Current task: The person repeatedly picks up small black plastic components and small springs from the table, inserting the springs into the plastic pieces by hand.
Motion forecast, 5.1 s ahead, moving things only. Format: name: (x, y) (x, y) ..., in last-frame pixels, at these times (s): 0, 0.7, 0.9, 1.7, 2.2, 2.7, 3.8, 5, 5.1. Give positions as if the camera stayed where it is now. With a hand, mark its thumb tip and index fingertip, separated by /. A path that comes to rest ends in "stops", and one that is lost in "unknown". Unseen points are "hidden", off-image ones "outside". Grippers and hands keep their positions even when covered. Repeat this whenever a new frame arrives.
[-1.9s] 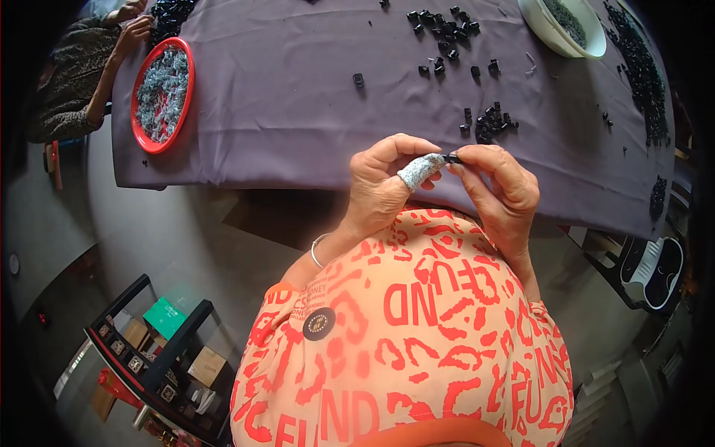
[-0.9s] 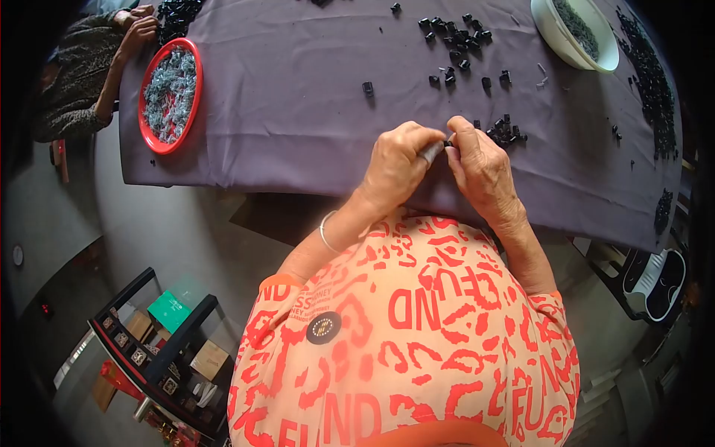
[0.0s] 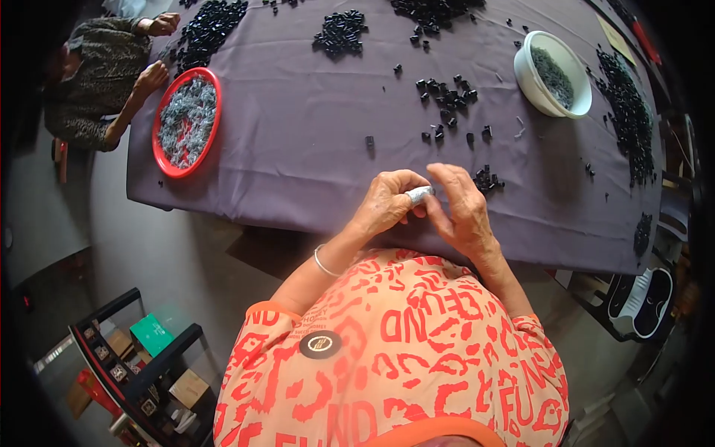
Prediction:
black plastic housing: (470, 137) (470, 137) (470, 137) hidden hidden (457, 172) (435, 175) stops
small metal spring: hidden hidden hidden (508, 161) (514, 174) (468, 174) (440, 177) stops
left hand: (426, 193)/(429, 190) (418, 198)/(419, 191) (412, 184)/(417, 177) (477, 141)/(476, 123) (481, 132)/(483, 122) (448, 173)/(453, 162) (423, 175)/(427, 168) (422, 177)/(430, 167) (422, 181)/(430, 170)
right hand: (430, 199)/(430, 167) (406, 187)/(409, 162) (497, 145)/(504, 137) (509, 167)/(514, 161) (517, 177)/(521, 173) (475, 180)/(477, 176) (449, 177)/(453, 171) (466, 177)/(464, 167) (463, 184)/(463, 173)

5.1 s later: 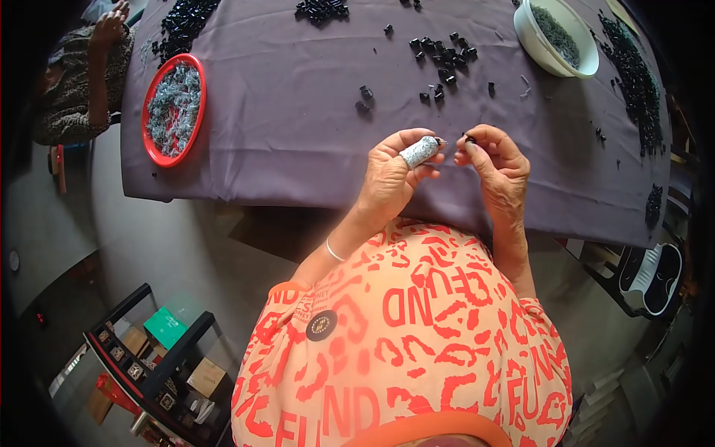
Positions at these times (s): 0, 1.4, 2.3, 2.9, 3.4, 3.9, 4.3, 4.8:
black plastic housing: (439, 141) (438, 156) (433, 144) hidden hidden hidden hidden hidden
small black plastic cap: (469, 139) (442, 156) (435, 146) hidden hidden hidden hidden hidden
left hand: (423, 143)/(431, 132) (428, 159)/(431, 148) (419, 150)/(423, 139) (426, 151)/(422, 144) (423, 152)/(421, 147) (410, 154)/(404, 136) (404, 145)/(406, 140) (368, 119)/(368, 99)
right hand: (468, 145)/(468, 133) (446, 165)/(448, 154) (434, 152)/(430, 129) (437, 152)/(427, 123) (431, 159)/(418, 127) (375, 155)/(370, 120) (521, 105)/(526, 98) (526, 103)/(529, 102)

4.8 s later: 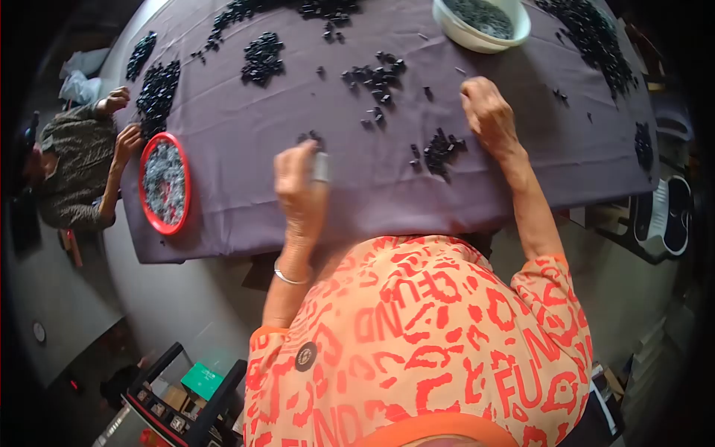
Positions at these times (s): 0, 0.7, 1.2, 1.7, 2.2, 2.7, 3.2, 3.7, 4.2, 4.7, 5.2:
black plastic housing: hidden hidden hidden hidden (382, 152) (384, 163) (378, 167) (382, 171) (389, 182) (381, 180) (379, 179)
small metal spring: hidden (456, 112) (462, 108) (432, 136) (395, 156) (385, 165) (381, 166) (386, 170) (389, 181) (386, 180) (382, 179)
left hand: (319, 160)/(312, 143) (367, 125)/(364, 117) (374, 124)/(372, 114) (370, 140)/(368, 128) (372, 160)/(377, 149) (375, 167)/(378, 157) (370, 169)/(374, 161) (369, 175)/(378, 165) (381, 186)/(390, 183) (372, 180)/(380, 179) (371, 184)/(376, 180)
right hand: (464, 94)/(466, 92) (460, 116)/(462, 110) (465, 113)/(466, 106) (436, 136)/(436, 131) (402, 158)/(401, 152) (395, 165)/(392, 159) (389, 168)/(387, 161) (394, 171)/(391, 167) (395, 184)/(393, 176) (397, 167)/(396, 150) (391, 105)/(388, 98)

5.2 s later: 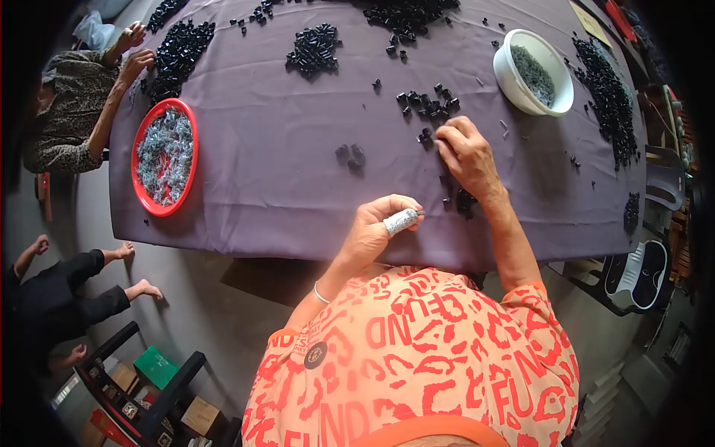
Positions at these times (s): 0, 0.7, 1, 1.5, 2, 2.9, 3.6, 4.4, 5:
small black plastic cap: hidden (451, 145) (458, 176) (449, 204) (438, 218) (427, 218) (422, 205) hidden hidden
left hand: (413, 216)/(416, 212) (411, 217)/(414, 210) (405, 209)/(410, 202) (416, 215)/(421, 205) (417, 226)/(420, 214) (413, 225)/(418, 214) (410, 209)/(415, 196) stops
right hand: (440, 142)/(441, 134) (453, 149)/(451, 138) (462, 176)/(458, 163) (455, 210)/(452, 198) (440, 226)/(442, 214) (429, 228)/(433, 215) (428, 207)/(424, 199) (422, 207)/(410, 179) (418, 209)/(413, 178)

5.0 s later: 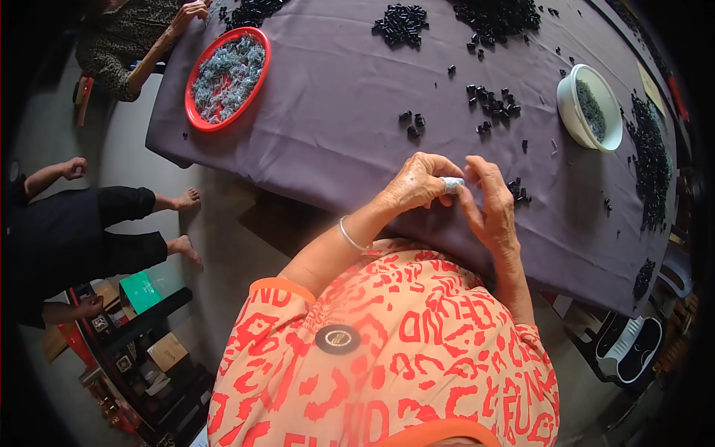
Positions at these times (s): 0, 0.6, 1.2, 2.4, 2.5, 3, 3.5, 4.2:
black plastic housing: (524, 144) (524, 144) hidden (452, 173) (453, 173) (460, 186) (456, 194) (454, 197)
small metal spring: hidden hidden hidden hidden hidden (470, 185) (463, 194) (456, 198)
left hand: (459, 183)/(460, 181) (450, 193)/(450, 178) (406, 124)/(405, 111) (456, 176)/(457, 178) (453, 172)/(457, 174) (460, 188)/(462, 185) (454, 201)/(453, 193) (446, 196)/(449, 196)
right hand: (464, 189)/(468, 157) (438, 186)/(440, 155) (521, 147)/(527, 144) (552, 142)/(556, 143) (550, 144)/(555, 145) (477, 190)/(481, 183) (470, 200)/(472, 193) (458, 204)/(460, 196)

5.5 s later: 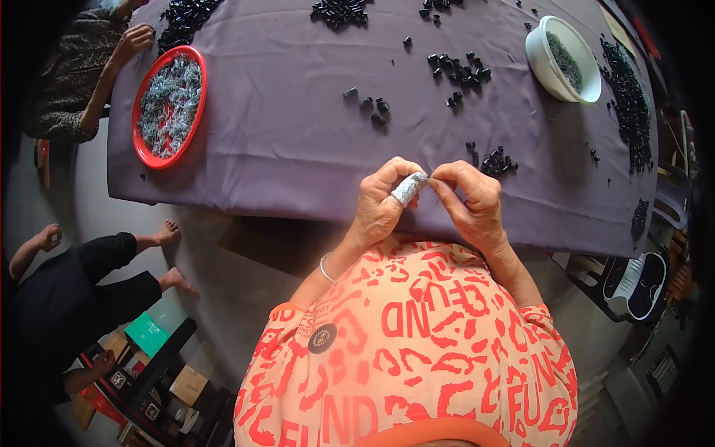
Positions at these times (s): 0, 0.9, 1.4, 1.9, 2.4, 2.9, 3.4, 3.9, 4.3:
black plastic housing: (427, 178) (419, 170) (417, 169) (427, 167) (442, 182) (442, 193) (438, 194) (438, 186) (444, 169)
small metal spring: (430, 179) (426, 170) (424, 169) (433, 167) (449, 181) (448, 194) hidden hidden hidden
small black plastic cap: hidden (462, 113) (469, 119) (470, 155) (475, 177) (460, 194) (446, 194) (444, 188) (450, 171)
left hand: (420, 181)/(423, 177) (411, 171)/(414, 171) (410, 169)/(413, 168) (416, 170)/(421, 166) (432, 187)/(436, 181) (433, 198)/(435, 193) (433, 201)/(433, 192) (432, 194)/(435, 187) (436, 171)/(445, 168)
right hand: (435, 183)/(438, 176) (468, 119)/(468, 101) (467, 124)/(470, 110) (475, 160)/(472, 147) (480, 185)/(480, 167) (460, 203)/(467, 190) (450, 205)/(454, 188) (446, 196)/(450, 186) (451, 175)/(456, 166)

